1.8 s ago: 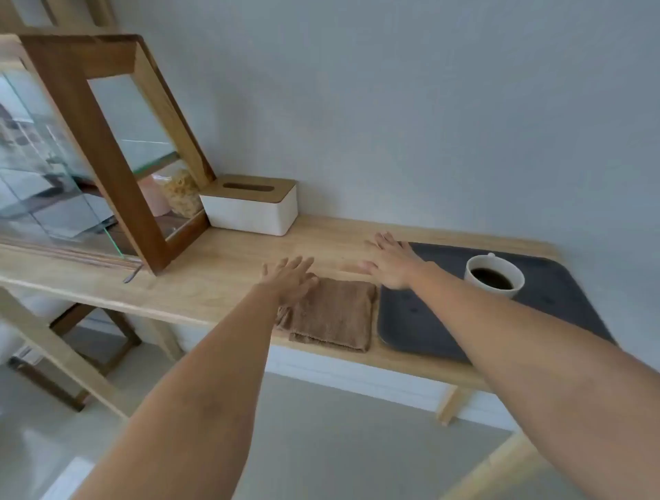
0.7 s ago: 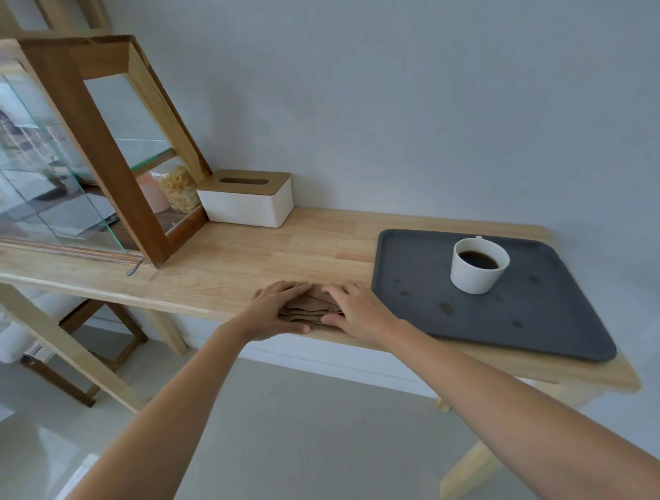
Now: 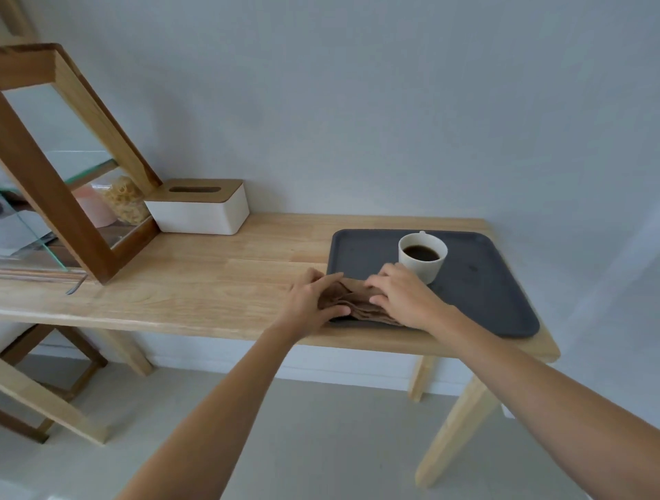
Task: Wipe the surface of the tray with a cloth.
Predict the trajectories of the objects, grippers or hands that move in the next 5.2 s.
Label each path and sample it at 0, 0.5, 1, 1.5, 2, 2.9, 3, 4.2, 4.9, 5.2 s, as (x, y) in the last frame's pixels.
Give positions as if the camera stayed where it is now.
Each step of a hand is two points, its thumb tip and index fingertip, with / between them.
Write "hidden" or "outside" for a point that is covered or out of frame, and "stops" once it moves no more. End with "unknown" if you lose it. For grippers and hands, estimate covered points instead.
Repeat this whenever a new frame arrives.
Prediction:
brown cloth: (356, 301) (338, 297) (336, 291) (340, 254) (340, 247) (344, 268) (343, 277) (444, 294) (445, 296) (454, 305)
left hand: (351, 309)/(340, 272) (354, 311)/(297, 272) (354, 309)/(298, 271) (351, 311)/(308, 273) (351, 308)/(318, 278) (356, 311)/(320, 278) (356, 311)/(320, 278) (358, 310)/(321, 277) (358, 311)/(322, 279) (390, 274)/(356, 235)
right hand: (371, 296)/(365, 283) (346, 294)/(337, 279) (339, 294)/(326, 274) (345, 246)/(346, 237) (340, 244)/(340, 241) (340, 270)/(340, 253) (344, 280)/(340, 262) (449, 294)/(435, 282) (458, 298)/(440, 285) (451, 264)/(456, 239)

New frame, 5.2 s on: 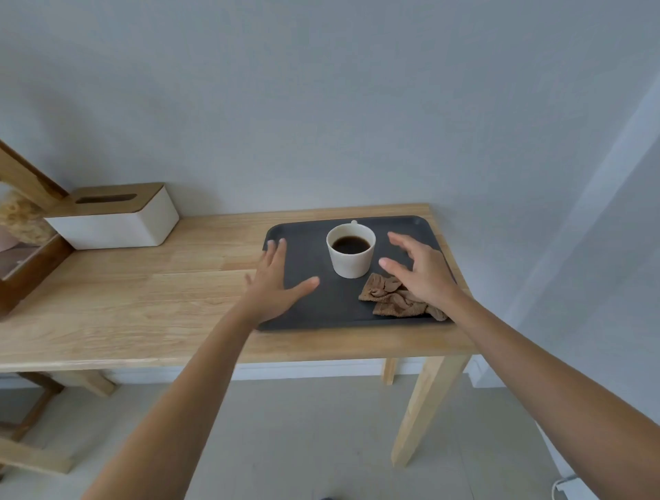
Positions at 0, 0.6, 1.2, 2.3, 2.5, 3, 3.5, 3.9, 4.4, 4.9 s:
brown cloth: (398, 298) (398, 298) (398, 298) (385, 298) (353, 286) (331, 251) (355, 244) (368, 285) (380, 233) (375, 261)
white cup of coffee: (351, 250) (346, 247) (290, 228) stops
left hand: (317, 279)/(282, 238) (349, 257)/(329, 224) (293, 236)/(282, 211) (312, 302)/(296, 276) stops
right hand: (382, 261)/(389, 232) (351, 261)/(357, 230) (298, 240)/(300, 213) (376, 302)/(361, 282) (347, 285)/(336, 271) (329, 252)/(323, 241) (354, 244)/(348, 234) (368, 287)/(359, 271) (380, 234)/(378, 225) (376, 260)/(372, 247)

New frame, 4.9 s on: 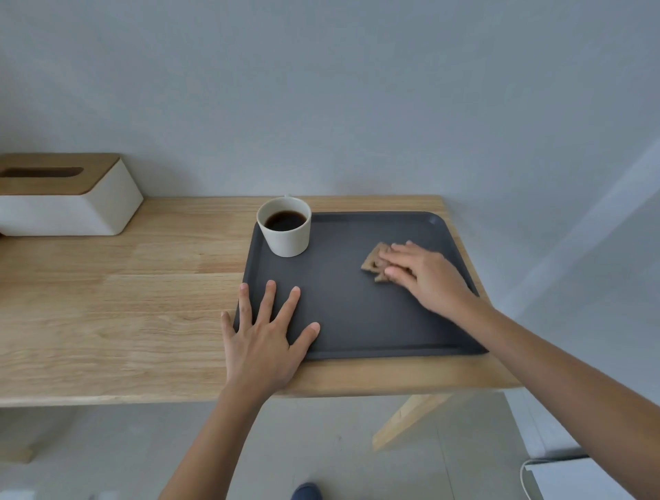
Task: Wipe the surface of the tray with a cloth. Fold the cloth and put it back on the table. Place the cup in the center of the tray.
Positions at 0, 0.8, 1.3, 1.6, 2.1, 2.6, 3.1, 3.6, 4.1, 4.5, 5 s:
brown cloth: (382, 263) (407, 298) (439, 303) (439, 294) (308, 259) (153, 265) (181, 324) (176, 324) (163, 323) stops
white cup of coffee: (285, 227) (285, 227) (285, 227) (285, 227) (285, 227) (285, 227) (285, 227) (285, 227) (285, 227) (296, 233) (358, 248)
left hand: (314, 322)/(294, 284) (344, 308)/(330, 263) (436, 313)/(438, 285) (451, 285)/(452, 272) (292, 251)/(273, 244) (125, 283)/(137, 261) (164, 326)/(171, 290) (163, 351)/(155, 295) (244, 213)/(259, 214) (258, 212)/(292, 217) (322, 229)/(350, 232)
right hand: (389, 268)/(383, 250) (445, 327)/(444, 295) (464, 309)/(450, 299) (475, 243)/(462, 245) (368, 198)/(353, 190) (195, 272)/(183, 262) (179, 326)/(197, 287) (181, 334)/(197, 287) (318, 230)/(317, 215) (328, 233)/(310, 222) (393, 249)/(377, 235)

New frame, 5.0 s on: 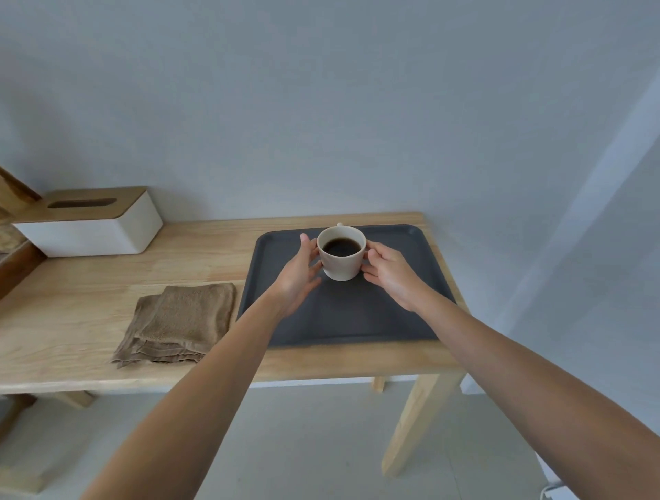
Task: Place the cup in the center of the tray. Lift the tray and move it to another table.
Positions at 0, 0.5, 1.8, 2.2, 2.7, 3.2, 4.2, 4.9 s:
white cup of coffee: (341, 253) (346, 256) (435, 256) (653, 322) outside outside outside outside
dark gray tray: (345, 287) (345, 287) (425, 292) (626, 362) outside outside outside outside
left hand: (308, 235)/(332, 238) (296, 236)/(308, 245) (329, 255)/(333, 241) (490, 276)/(494, 273) outside outside outside outside
right hand: (371, 252)/(358, 242) (392, 255)/(385, 242) (546, 296)/(547, 285) outside outside unknown

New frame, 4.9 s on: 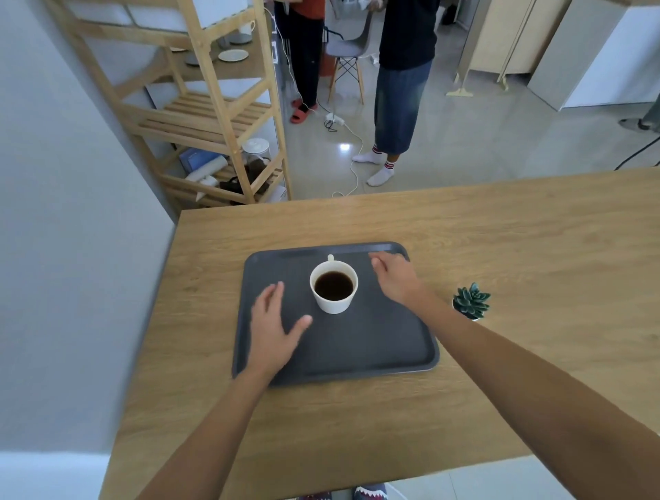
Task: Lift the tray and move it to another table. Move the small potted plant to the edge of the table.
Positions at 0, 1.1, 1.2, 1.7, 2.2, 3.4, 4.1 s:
small succulent in white pot: (470, 303) (470, 303) (470, 303) (470, 303) (470, 303) (464, 298) (253, 204)
left hand: (306, 317)/(279, 285) (307, 289)/(311, 276) (308, 285)/(313, 273) (256, 315)/(244, 291) (258, 334)/(241, 311) (454, 295)/(460, 290) (228, 197)/(246, 197)
right hand: (377, 258)/(372, 253) (368, 268)/(359, 266) (371, 272)/(363, 269) (403, 316)/(409, 294) (409, 316)/(413, 295) (494, 304)/(476, 293) (272, 180)/(256, 194)

